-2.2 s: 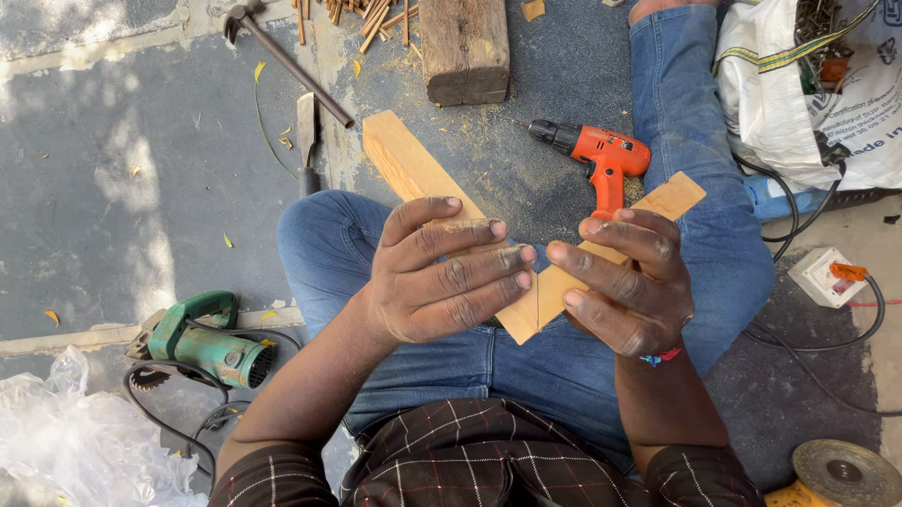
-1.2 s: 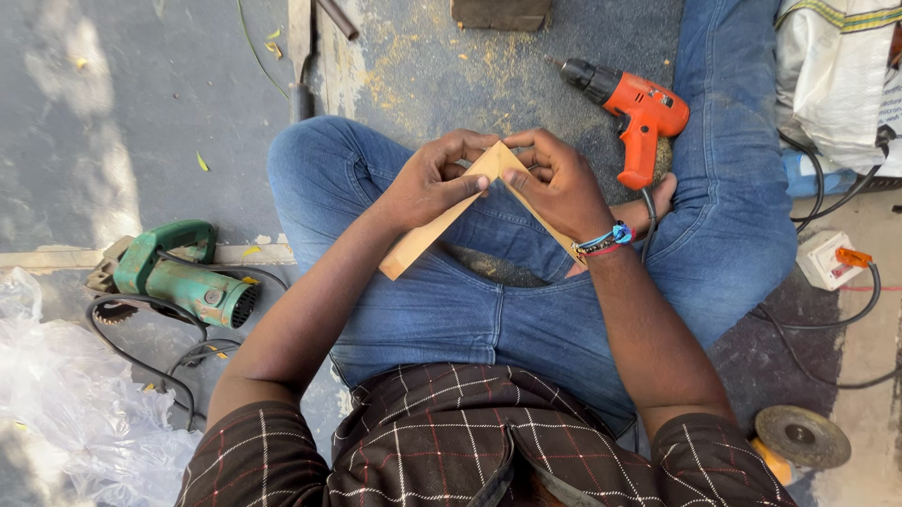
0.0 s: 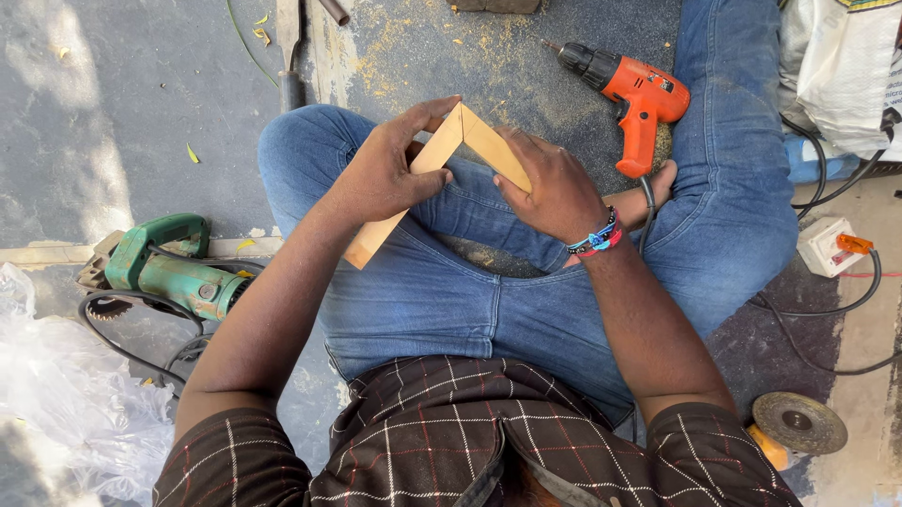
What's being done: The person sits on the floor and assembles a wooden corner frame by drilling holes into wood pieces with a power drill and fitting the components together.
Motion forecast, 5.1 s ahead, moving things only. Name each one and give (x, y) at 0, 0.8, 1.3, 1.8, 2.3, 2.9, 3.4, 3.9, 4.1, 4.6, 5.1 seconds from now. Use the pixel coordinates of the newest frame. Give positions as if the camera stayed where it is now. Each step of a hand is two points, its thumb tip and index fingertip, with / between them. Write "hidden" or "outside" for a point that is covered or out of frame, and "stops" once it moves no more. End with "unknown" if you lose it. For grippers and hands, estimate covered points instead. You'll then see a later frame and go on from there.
L-shaped wooden corner frame: (462, 124) (470, 121) (475, 120) (478, 124) (488, 124) (581, 179) (547, 128) (533, 108) (547, 126) (557, 136) (533, 135)
left hand: (446, 180)/(456, 97) (451, 177)/(464, 92) (460, 179)/(467, 91) (466, 181)/(472, 90) (481, 143)/(479, 109) (565, 205)/(551, 117) (536, 162)/(532, 99) (529, 129)/(517, 121) (535, 142)/(519, 142) (534, 169)/(507, 134) (518, 137)/(526, 115)
right hand: (496, 176)/(503, 124) (501, 176)/(509, 126) (505, 176)/(509, 125) (507, 179)/(513, 128) (535, 165)/(535, 101) (567, 212)/(612, 133) (543, 160)/(555, 107) (586, 91)/(607, 74) (624, 98)/(600, 90) (603, 119)/(607, 97) (566, 126)/(589, 83)

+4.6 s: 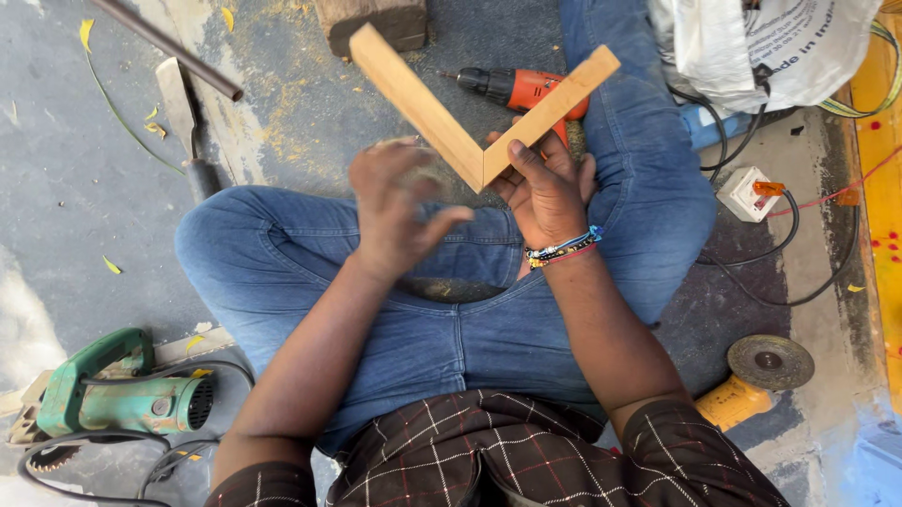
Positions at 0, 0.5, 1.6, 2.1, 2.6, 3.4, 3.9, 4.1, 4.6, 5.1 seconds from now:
L-shaped wooden corner frame: (482, 169) (461, 172) (452, 168) (457, 171) (458, 115) (407, 80) (428, 95) (426, 103) (451, 116) (606, 257)
left hand: (467, 210)/(434, 185) (449, 177)/(451, 154) (443, 167)/(441, 152) (440, 163)/(455, 170) (453, 151)/(461, 169) (400, 111)/(383, 52) (413, 133)/(415, 69) (414, 145)/(412, 83) (440, 167)/(445, 98) (538, 263)/(590, 210)
right hand: (518, 147)/(517, 124) (488, 159)/(498, 115) (469, 153)/(491, 117) (471, 147)/(490, 125) (446, 101)/(466, 71) (409, 133)/(422, 64) (437, 146)/(435, 59) (436, 151)/(431, 67) (459, 143)/(456, 78) (613, 259)/(640, 292)

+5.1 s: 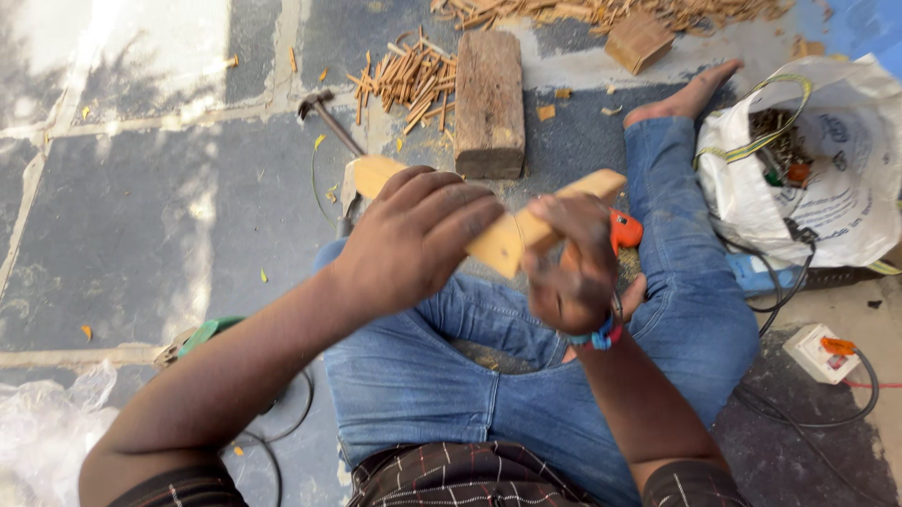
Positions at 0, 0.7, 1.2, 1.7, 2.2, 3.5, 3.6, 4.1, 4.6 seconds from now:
L-shaped wooden corner frame: (513, 241) (540, 331) (534, 309) (524, 242) (518, 224) (528, 233) (532, 234) (554, 302) (577, 380)
left hand: (477, 243)/(497, 202) (506, 309)/(540, 287) (494, 292)/(537, 260) (497, 276)/(509, 198) (496, 254)/(493, 218) (510, 268)/(498, 224) (512, 271)/(502, 218) (517, 287)/(543, 249) (533, 350)/(569, 331)
right hand: (524, 253)/(527, 259) (536, 354)/(546, 370) (537, 324)/(545, 334) (537, 254)/(545, 235) (529, 249)/(534, 195) (536, 262)/(544, 208) (539, 266)/(547, 207) (559, 287)/(589, 287) (590, 369)/(613, 386)

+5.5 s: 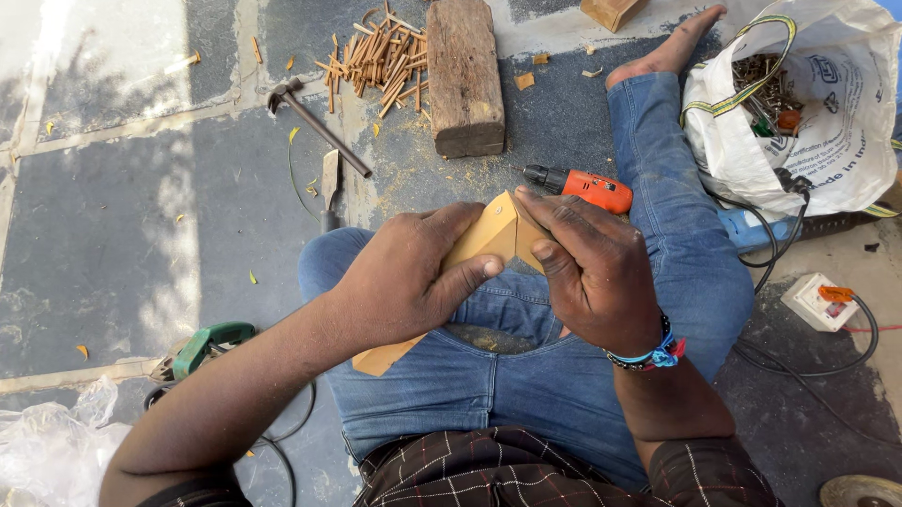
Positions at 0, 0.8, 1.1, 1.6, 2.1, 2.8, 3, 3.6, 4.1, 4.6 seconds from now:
L-shaped wooden corner frame: (510, 228) (481, 224) (473, 221) (481, 208) (489, 198) (486, 206) (490, 201) (468, 182) (470, 174) (484, 186)
left hand: (504, 268)/(483, 222) (492, 250)/(480, 220) (485, 250)/(476, 219) (479, 228)/(484, 187) (487, 210)/(494, 181) (492, 219)/(497, 189) (487, 220)/(491, 180) (476, 195)/(466, 174) (475, 191)/(470, 170) (489, 200)/(484, 185)
right hand: (526, 240)/(523, 192) (497, 239)/(494, 195) (490, 235)/(487, 196) (490, 222)/(494, 182) (495, 203)/(485, 180) (481, 196)/(486, 184) (483, 197)/(487, 176) (502, 214)/(470, 172) (507, 203)/(466, 163) (524, 215)/(489, 169)

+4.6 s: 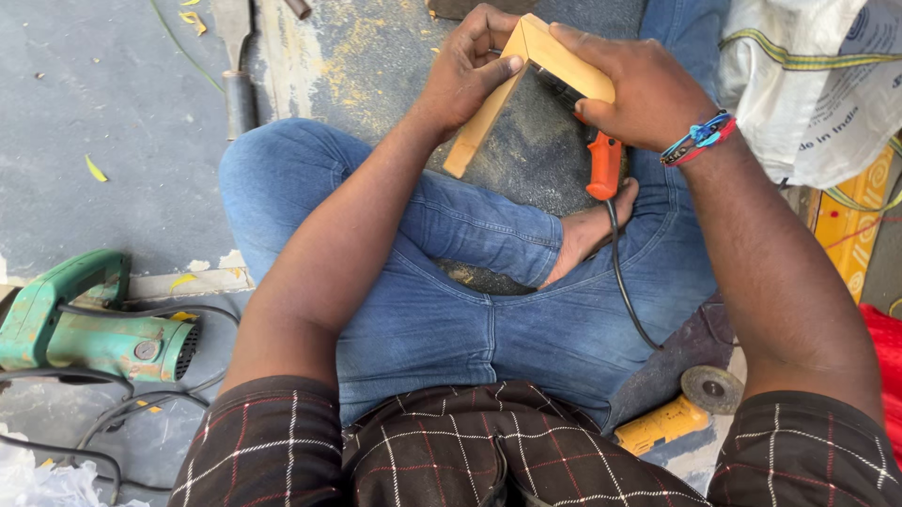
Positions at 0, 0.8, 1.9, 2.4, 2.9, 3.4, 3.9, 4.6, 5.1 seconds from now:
L-shaped wooden corner frame: (527, 39) (530, 65) (539, 67) (543, 70) (549, 98) (570, 139) (565, 135) (539, 111) (540, 100)
left hand: (520, 62)/(518, 33) (529, 80)/(518, 54) (536, 88)/(528, 60) (542, 92)/(532, 59) (545, 123)/(551, 75) (570, 140)/(581, 98) (562, 144)/(572, 95) (539, 137)/(540, 97) (540, 128)/(539, 96)
right hand: (580, 108)/(557, 20) (559, 148)/(559, 64) (555, 138)/(563, 74) (558, 140)/(569, 77) (568, 148)/(589, 89) (611, 115)/(623, 100) (605, 119)/(615, 98) (570, 168)/(577, 118) (565, 162)/(573, 112)

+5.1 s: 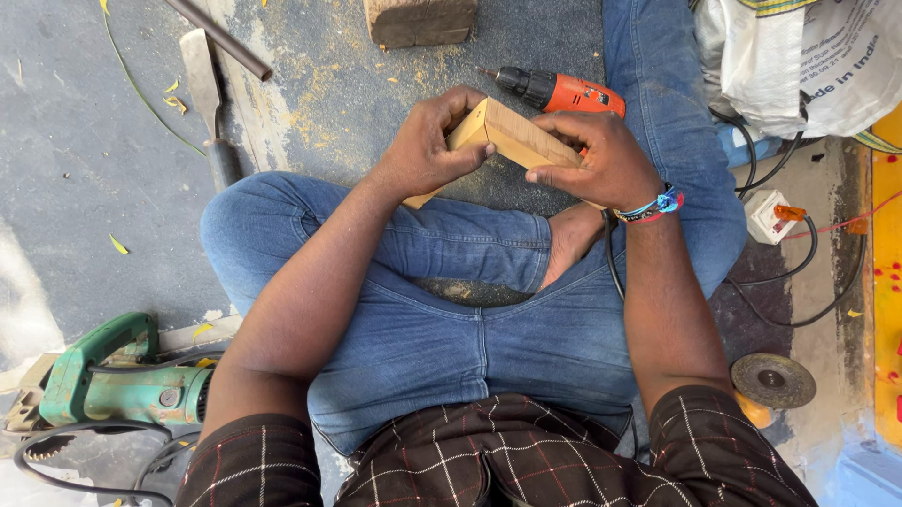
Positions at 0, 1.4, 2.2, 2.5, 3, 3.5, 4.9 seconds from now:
L-shaped wooden corner frame: (488, 123) (543, 309) (542, 281) (542, 273) (526, 254) (524, 248) (512, 253)
left hand: (492, 150)/(488, 118) (548, 331)/(546, 326) (550, 293)/(550, 298) (545, 270)/(538, 289) (519, 252)/(519, 235) (514, 264)/(513, 227) (500, 283)/(504, 232)
right hand: (524, 180)/(525, 127) (554, 301)/(532, 306) (550, 269)/(526, 272) (563, 273)/(535, 264) (573, 325)/(555, 267) (592, 337)/(573, 275) (585, 310)/(558, 276)

